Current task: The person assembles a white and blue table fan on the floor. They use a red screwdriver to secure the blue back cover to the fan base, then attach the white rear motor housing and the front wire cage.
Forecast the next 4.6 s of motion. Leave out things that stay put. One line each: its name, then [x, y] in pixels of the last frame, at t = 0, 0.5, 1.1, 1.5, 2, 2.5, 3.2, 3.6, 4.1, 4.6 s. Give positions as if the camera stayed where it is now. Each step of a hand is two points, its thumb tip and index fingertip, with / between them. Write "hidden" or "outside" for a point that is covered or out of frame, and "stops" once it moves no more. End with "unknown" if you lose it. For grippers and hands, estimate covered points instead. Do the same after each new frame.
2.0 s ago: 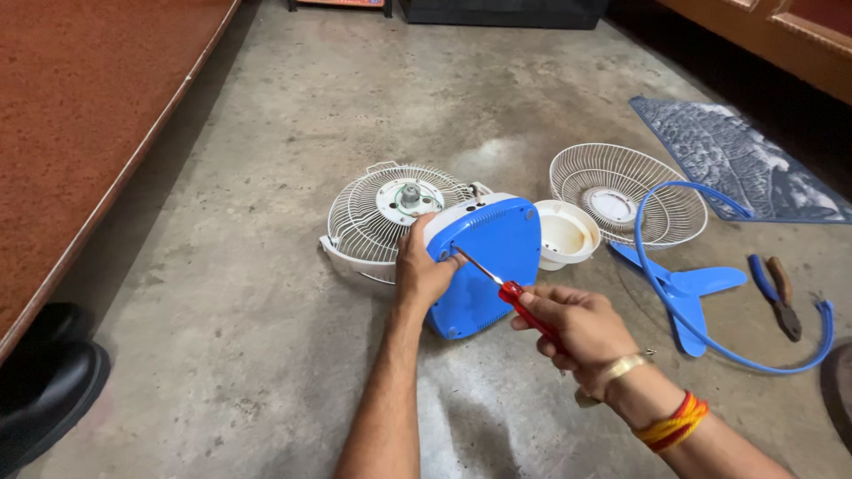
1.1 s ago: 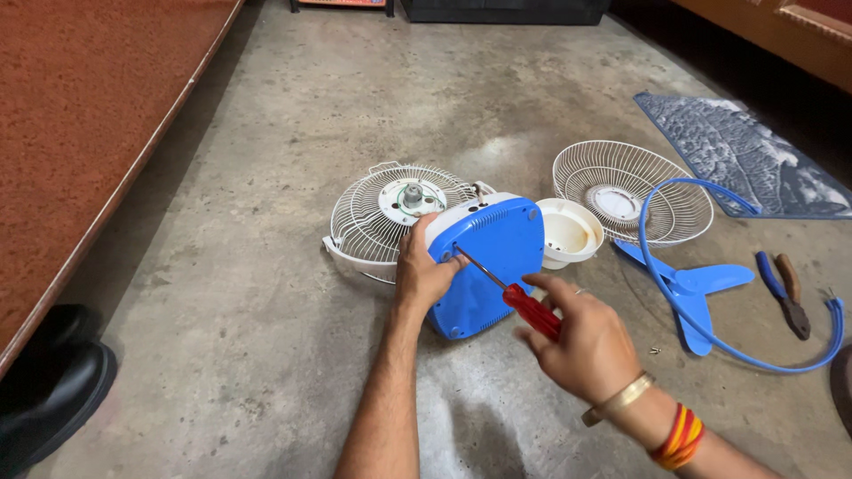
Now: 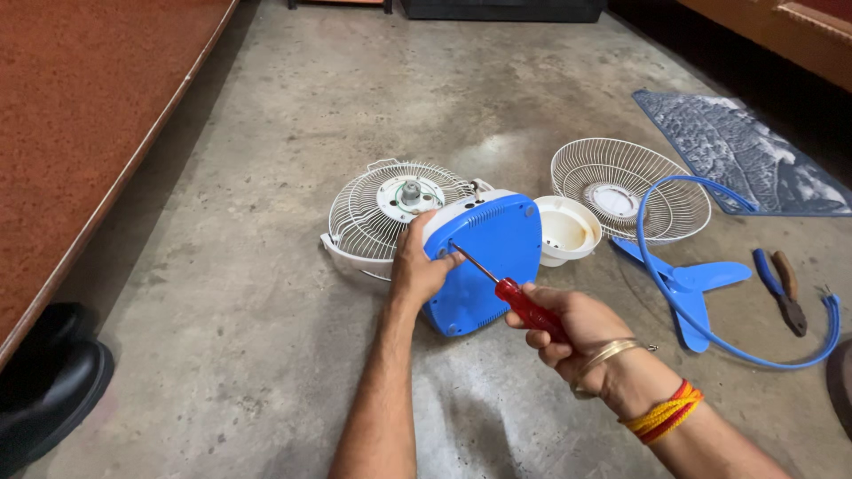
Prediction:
left hand: [462, 259]/[431, 212] [434, 247]/[401, 230] [495, 265]/[492, 271] [494, 261]/[494, 262] [492, 257]/[495, 259] [489, 254]/[497, 253] [490, 257]/[495, 264] [488, 257]/[494, 265] [488, 256]/[491, 260] [486, 256]/[493, 254]
right hand: [530, 285]/[515, 299] [552, 319]/[522, 275] [517, 304]/[529, 281] [521, 316]/[530, 283] [529, 292]/[526, 288] [528, 298]/[528, 285] [540, 323]/[520, 285] [544, 308]/[532, 284] [531, 321]/[531, 284] [530, 299]/[513, 306]

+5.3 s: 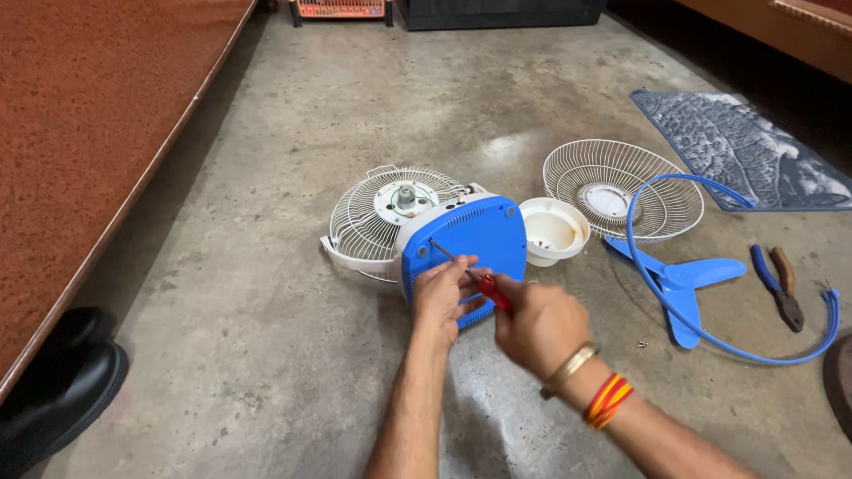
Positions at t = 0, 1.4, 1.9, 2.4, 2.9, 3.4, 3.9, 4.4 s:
red-handled screwdriver: [487, 283] [486, 289] [488, 292] [491, 285] [481, 289] [486, 300] [498, 303] [500, 304]
left hand: [463, 256]/[474, 259] [465, 253]/[465, 259] [456, 257]/[464, 254] [457, 255]/[460, 258] [454, 253]/[456, 255] [457, 263]/[460, 253] [460, 261]/[468, 253] [460, 259]/[469, 254]
right hand: [501, 306]/[498, 289] [496, 309]/[505, 288] [500, 303]/[491, 306] [513, 304]/[498, 280] [510, 308]/[487, 279] [491, 318]/[505, 294] [508, 334]/[513, 298] [512, 335]/[515, 300]

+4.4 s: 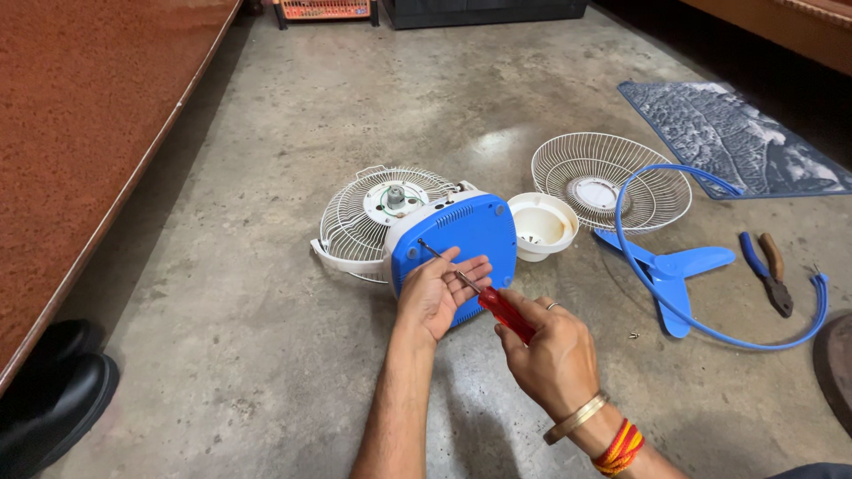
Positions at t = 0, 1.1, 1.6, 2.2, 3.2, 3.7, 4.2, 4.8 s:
white and blue table fan body: [439, 241] [439, 241] [439, 241] [432, 240] [424, 226] [416, 221] [434, 225] [456, 225]
red-handled screwdriver: [489, 298] [521, 331] [557, 342] hidden hidden hidden hidden hidden
small dark screw: hidden [444, 282] [480, 369] [503, 381] hidden hidden hidden hidden
left hand: [449, 254]/[459, 248] [437, 280]/[443, 280] [476, 378]/[453, 368] [404, 270]/[368, 252] [353, 211]/[366, 228] [344, 208]/[352, 214] [363, 212]/[387, 212] [368, 219]/[388, 221]
right hand: [501, 329]/[503, 293] [536, 361]/[537, 325] [563, 365]/[573, 346] [504, 256]/[495, 255] [493, 247]/[492, 241] [484, 259]/[490, 243] [501, 248]/[482, 254] [503, 252]/[495, 249]

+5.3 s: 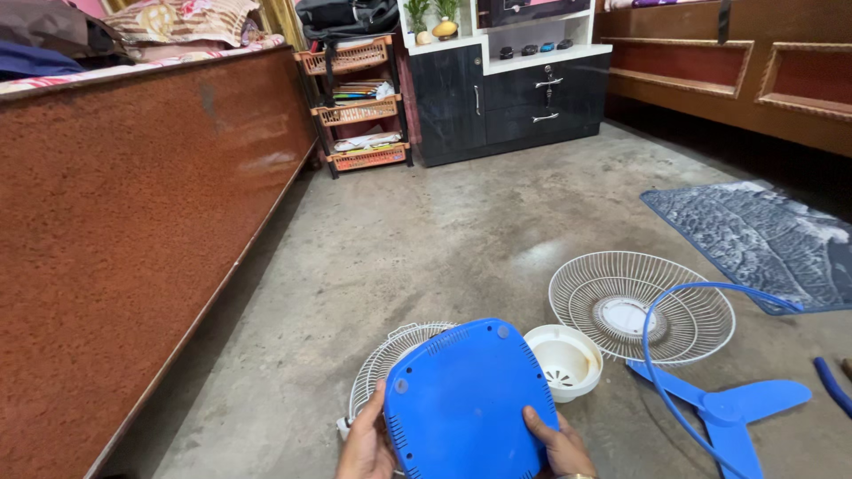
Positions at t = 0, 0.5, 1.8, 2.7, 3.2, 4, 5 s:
white and blue table fan body: [462, 391] [455, 397] [447, 402] [448, 399] [444, 406] [455, 414] [453, 430]
left hand: [380, 381]/[405, 385] [377, 378]/[412, 384] [367, 375]/[399, 381] [367, 368]/[401, 376] [375, 390]/[395, 390] [444, 454]/[409, 395] [455, 466]/[429, 407]
right hand: [527, 409]/[524, 396] [523, 403]/[519, 399] [514, 416]/[507, 394] [516, 413]/[505, 396] [509, 417]/[504, 406] [514, 462]/[518, 450] outside

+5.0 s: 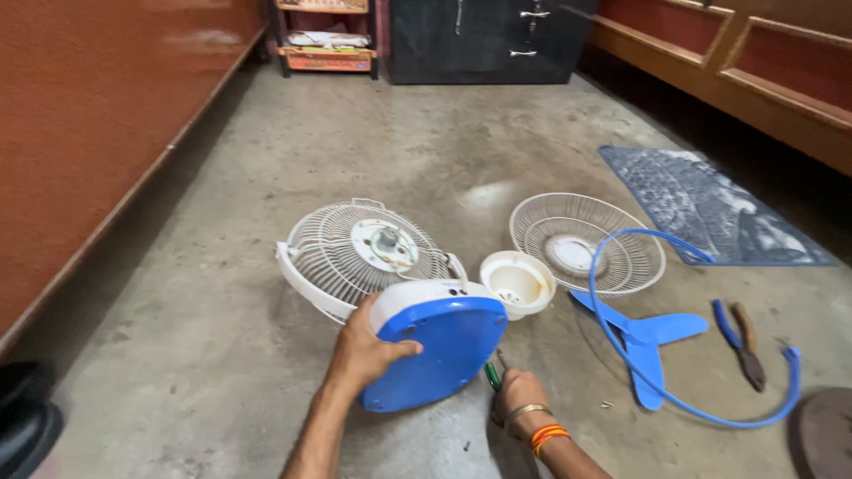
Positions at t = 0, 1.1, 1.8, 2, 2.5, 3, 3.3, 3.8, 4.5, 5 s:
green tester screwdriver: [494, 378] [454, 254] [456, 257] [460, 264] [450, 305] [453, 261] [443, 258] [451, 263] [438, 259] [429, 264]
left hand: [418, 349]/[395, 299] [425, 350]/[381, 293] [424, 350]/[380, 292] [425, 350]/[380, 291] [420, 348]/[400, 301] [446, 356]/[404, 291] stops
right hand: [494, 402]/[507, 393] [442, 269]/[449, 250] [444, 271]/[450, 251] [446, 275]/[454, 259] [438, 322]/[439, 303] [445, 276]/[448, 261] [437, 275]/[439, 262] [442, 279]/[444, 261] [434, 280]/[433, 265] [429, 288]/[433, 276]

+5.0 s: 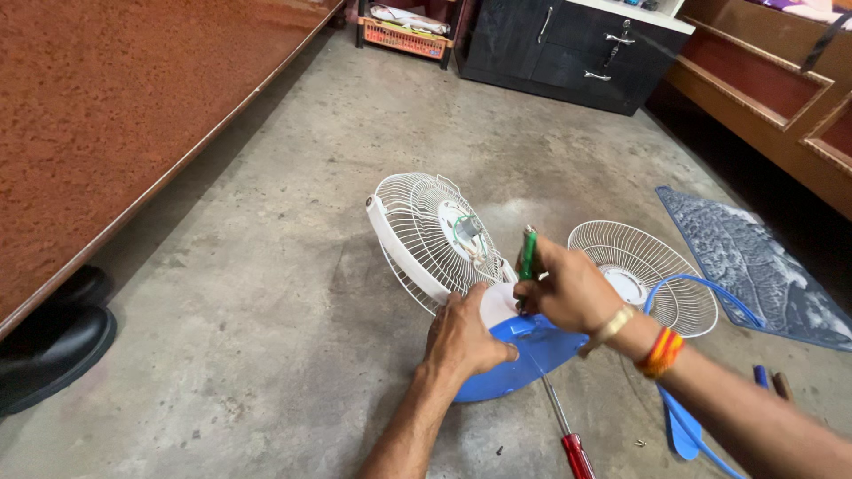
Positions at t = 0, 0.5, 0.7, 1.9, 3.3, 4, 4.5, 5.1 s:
white and blue table fan body: [495, 322] [491, 319] [495, 320] [476, 294] [473, 292] [478, 302] [479, 298] [480, 316]
green tester screwdriver: [526, 263] [555, 318] [563, 372] [571, 250] [567, 266] [536, 366] [530, 384] [521, 411]
left hand: [517, 357]/[479, 284] [511, 351]/[480, 285] [510, 353]/[481, 287] [454, 256]/[441, 251] [448, 267]/[437, 264] [439, 267]/[431, 265] [442, 263]/[434, 263] [448, 280]/[437, 278]
right hand: [519, 287]/[527, 276] [545, 320]/[543, 313] [535, 345]/[553, 346] [573, 265]/[552, 278] [566, 275]/[552, 287] [514, 363]/[532, 376] [525, 363]/[534, 372] [529, 444]/[522, 430]

